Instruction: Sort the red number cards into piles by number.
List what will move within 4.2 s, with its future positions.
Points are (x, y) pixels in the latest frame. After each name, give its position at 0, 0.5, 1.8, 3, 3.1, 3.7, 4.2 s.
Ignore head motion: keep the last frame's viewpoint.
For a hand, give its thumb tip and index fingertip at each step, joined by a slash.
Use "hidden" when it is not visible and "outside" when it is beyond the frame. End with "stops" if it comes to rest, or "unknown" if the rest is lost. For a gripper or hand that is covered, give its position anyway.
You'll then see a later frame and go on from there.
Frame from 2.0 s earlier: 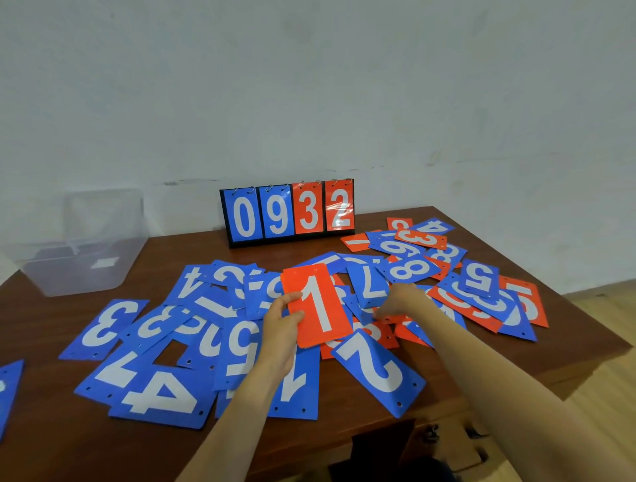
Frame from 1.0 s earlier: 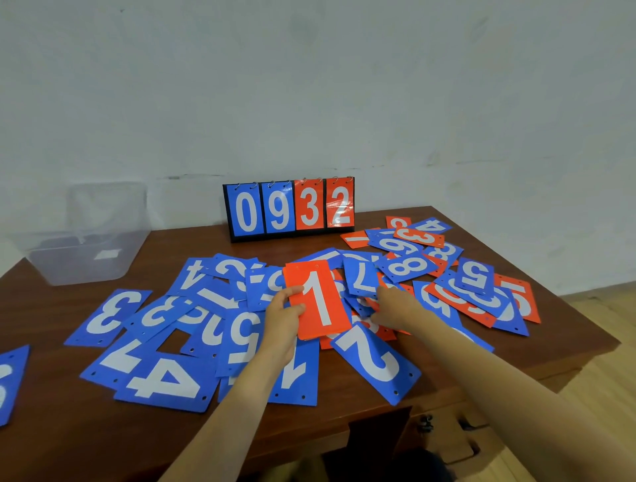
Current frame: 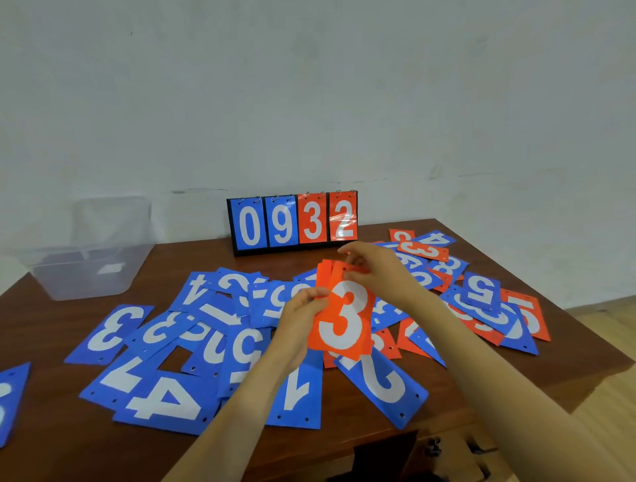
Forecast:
stack of red number cards: (328, 303) (312, 317) (320, 314) (367, 324) (361, 323) (345, 315) (347, 323)
red number 3 card: (345, 310) (314, 321) (321, 319) hidden hidden hidden hidden
red number 6 card: (382, 344) (380, 346) (395, 311) (372, 327) (367, 326) (350, 318) (353, 327)
red number 4 card: (409, 336) (409, 336) (409, 336) (409, 336) (409, 336) (412, 326) (402, 323)
blue number 5 card: (425, 341) (425, 341) (425, 341) (468, 353) (455, 340) hidden hidden
left hand: (327, 302)/(331, 292) (302, 316)/(300, 302) (308, 313)/(309, 298) (347, 317)/(350, 307) (342, 315)/(345, 303) (326, 310)/(330, 299) (328, 317)/(330, 305)
right hand: (347, 271)/(338, 248) (376, 341)/(387, 329) (392, 270)/(380, 260) (442, 347)/(451, 326) (441, 321)/(440, 308) (404, 343)/(399, 321) (410, 334)/(389, 302)

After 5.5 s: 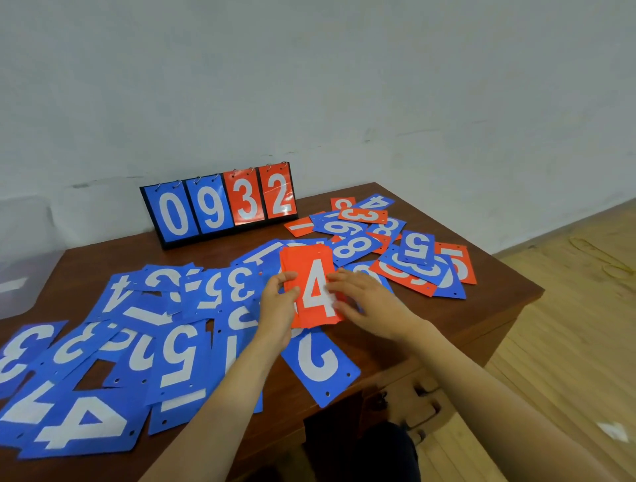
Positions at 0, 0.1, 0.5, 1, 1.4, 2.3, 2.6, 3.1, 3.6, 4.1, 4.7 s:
stack of red number cards: (310, 286) (315, 285) (327, 286) (317, 286) (322, 287) (312, 281) (324, 283) (335, 276) (320, 274) (285, 244) (347, 262)
red number 4 card: (313, 287) (319, 285) (331, 285) (319, 287) (324, 289) hidden hidden hidden hidden hidden hidden
red number 6 card: (403, 278) (403, 278) (389, 266) (386, 271) (390, 269) (313, 282) (326, 281) (341, 262) (325, 263) (289, 239) hidden
red number 4 card: hidden hidden hidden hidden hidden (387, 258) (391, 258) (396, 258) (380, 243) (337, 239) (348, 263)
blue double-sided 6 and 7 card: (368, 274) (368, 274) (368, 274) (368, 274) (368, 274) (368, 274) (368, 274) (368, 274) (359, 282) (358, 305) (358, 305)
left hand: (294, 284)/(295, 272) (295, 282)/(298, 271) (307, 281)/(310, 271) (294, 282)/(299, 269) (300, 281)/(306, 270) (291, 276)/(293, 267) (309, 281)/(307, 268) (320, 274)/(319, 262) (304, 272)/(303, 259) (272, 251)/(277, 235) (330, 257)/(333, 246)
right hand: (331, 303)/(321, 283) (366, 284)/(365, 264) (393, 274)/(392, 261) (392, 277)/(391, 258) (394, 263)/(392, 246) (344, 285)/(334, 279) (370, 269)/(362, 262) (386, 270)/(391, 250) (376, 220)/(368, 223) (348, 198)/(346, 194) (375, 223)/(381, 216)

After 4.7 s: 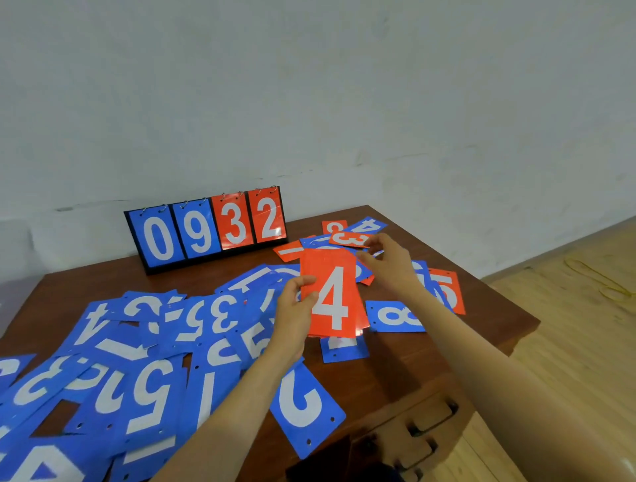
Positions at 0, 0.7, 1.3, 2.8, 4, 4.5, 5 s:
stack of red number cards: (332, 293) (372, 302) (356, 298) (284, 293) (281, 292) (264, 299) (258, 306)
red number 4 card: (332, 296) (373, 303) (358, 300) hidden hidden hidden hidden
red number 5 card: (446, 291) (445, 291) (436, 256) (281, 294) (279, 296) hidden hidden
red number 0 card: hidden hidden hidden (365, 270) (367, 271) (298, 311) (264, 306)
blue number 8 card: (338, 275) (338, 275) (338, 275) (338, 275) (325, 279) (328, 327) (328, 327)
left hand: (315, 288)/(317, 276) (357, 294)/(363, 287) (343, 292)/(350, 283) (274, 294)/(269, 279) (269, 293)/(266, 273) (256, 301)/(264, 286) (241, 304)/(242, 292)
right hand: (363, 251)/(369, 244) (430, 287)/(456, 270) (450, 246)/(441, 225) (327, 270)/(331, 261) (369, 240)/(365, 243) (286, 270)/(277, 263) (263, 274)/(264, 251)

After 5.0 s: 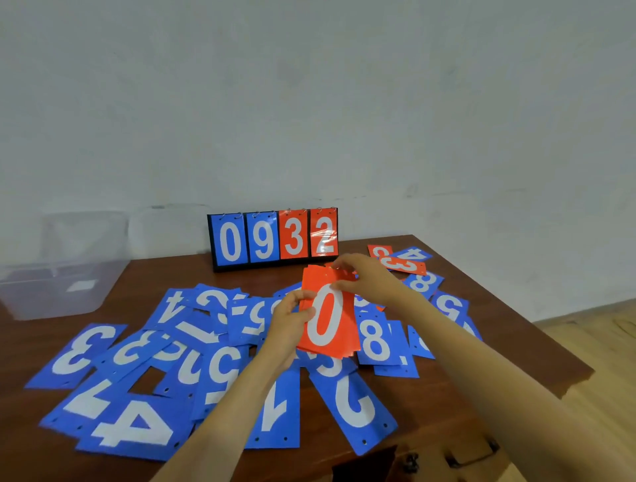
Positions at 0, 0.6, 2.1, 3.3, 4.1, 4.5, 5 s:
stack of red number cards: (328, 310) (297, 281) (285, 303) (283, 321) (293, 320) (295, 325) (284, 329)
red number 0 card: (326, 313) (295, 282) hidden hidden hidden hidden hidden
red number 7 card: hidden (339, 264) (287, 305) (283, 324) (293, 323) (294, 328) (287, 339)
red number 1 card: hidden hidden hidden (372, 308) (356, 312) (359, 301) (286, 299)
blue number 8 card: (374, 338) (374, 338) (374, 338) (365, 338) (360, 365) stops
left hand: (313, 306)/(316, 296) (284, 277)/(287, 267) (271, 300)/(262, 289) (264, 316)/(269, 306) (276, 315)/(279, 304) (276, 318)/(281, 307) (259, 298)/(267, 307)
right hand: (333, 283)/(333, 264) (331, 270)/(336, 272) (310, 321)/(300, 304) (340, 342)/(341, 320) (362, 324)/(366, 311) (371, 297)/(369, 296) (307, 324)/(299, 319)

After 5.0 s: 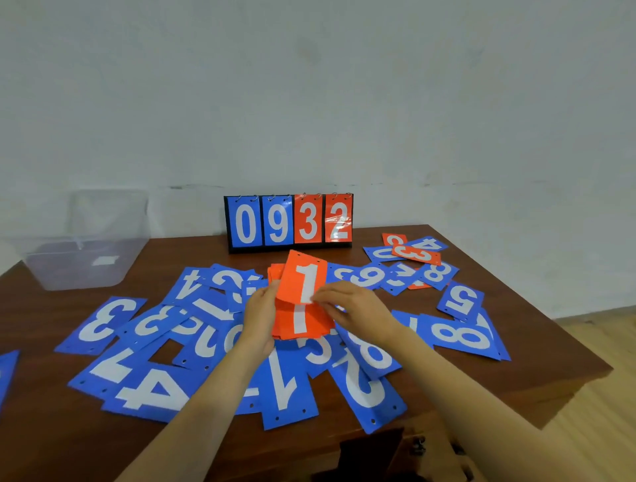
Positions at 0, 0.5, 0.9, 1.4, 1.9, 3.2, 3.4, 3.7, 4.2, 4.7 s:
stack of red number cards: (298, 310) (271, 304) (276, 308) (268, 306) (269, 307) (275, 304) (273, 305) (270, 304) (272, 300) (305, 295)
red number 1 card: (302, 279) (268, 297) (274, 301) (265, 300) (265, 301) (272, 297) (271, 298) (268, 298) (270, 293) hidden
red number 2 card: hidden hidden hidden (315, 295) (316, 292) (328, 295) (327, 294) (326, 295) (323, 251) (315, 277)
left hand: (275, 278)/(281, 288) (257, 302)/(249, 285) (262, 305)/(256, 289) (254, 303)/(248, 288) (255, 303)/(250, 287) (260, 299)/(257, 285) (259, 301)/(256, 285) (256, 301)/(253, 286) (259, 296)/(255, 282) (290, 285)/(287, 271)
right hand: (321, 306)/(313, 300) (313, 307)/(315, 297) (339, 308)/(346, 295) (316, 305)/(314, 306) (317, 302)/(317, 295) (317, 302)/(351, 288) (312, 303)/(349, 289) (312, 298)/(354, 274) (332, 245)/(333, 227) (333, 272)/(339, 269)

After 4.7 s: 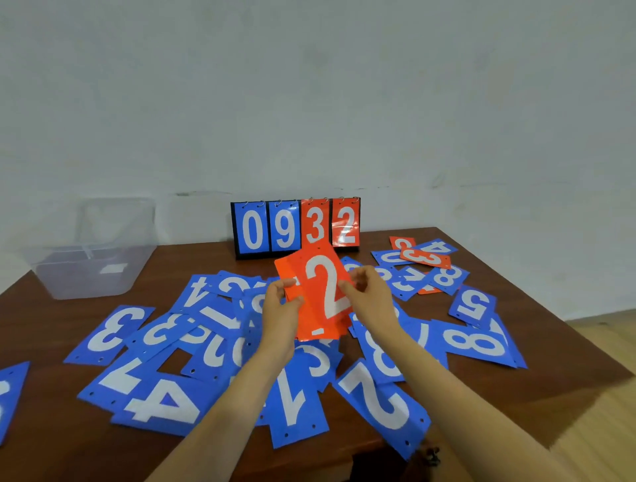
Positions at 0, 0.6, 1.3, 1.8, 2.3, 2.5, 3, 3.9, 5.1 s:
stack of red number cards: (314, 303) (379, 295) (374, 285) (363, 288) (330, 287) (321, 277) (357, 272) (365, 264) (334, 277)
red number 2 card: (324, 284) (381, 292) (376, 282) (365, 286) (332, 285) hidden hidden hidden hidden
red number 4 card: (429, 289) (429, 289) (417, 282) (407, 277) (353, 240) (326, 265) (358, 270) (365, 264) hidden
red number 3 card: (424, 257) (424, 257) (424, 257) (424, 257) (424, 257) (424, 257) (424, 257) (415, 258) (333, 278)
left hand: (298, 293)/(296, 279) (365, 296)/(364, 277) (361, 281)/(360, 268) (350, 286)/(349, 270) (312, 284)/(310, 267) (301, 265)/(301, 259) (343, 269)/(340, 255) (354, 259)/(351, 248) (320, 272)/(316, 258)
right hand: (342, 279)/(348, 276) (390, 289)/(395, 276) (418, 287)/(419, 277) (422, 265)/(415, 261) (387, 253)/(376, 247) (360, 281)/(349, 275) (385, 270)/(375, 265) (415, 260)/(411, 240) (350, 278)/(338, 270)

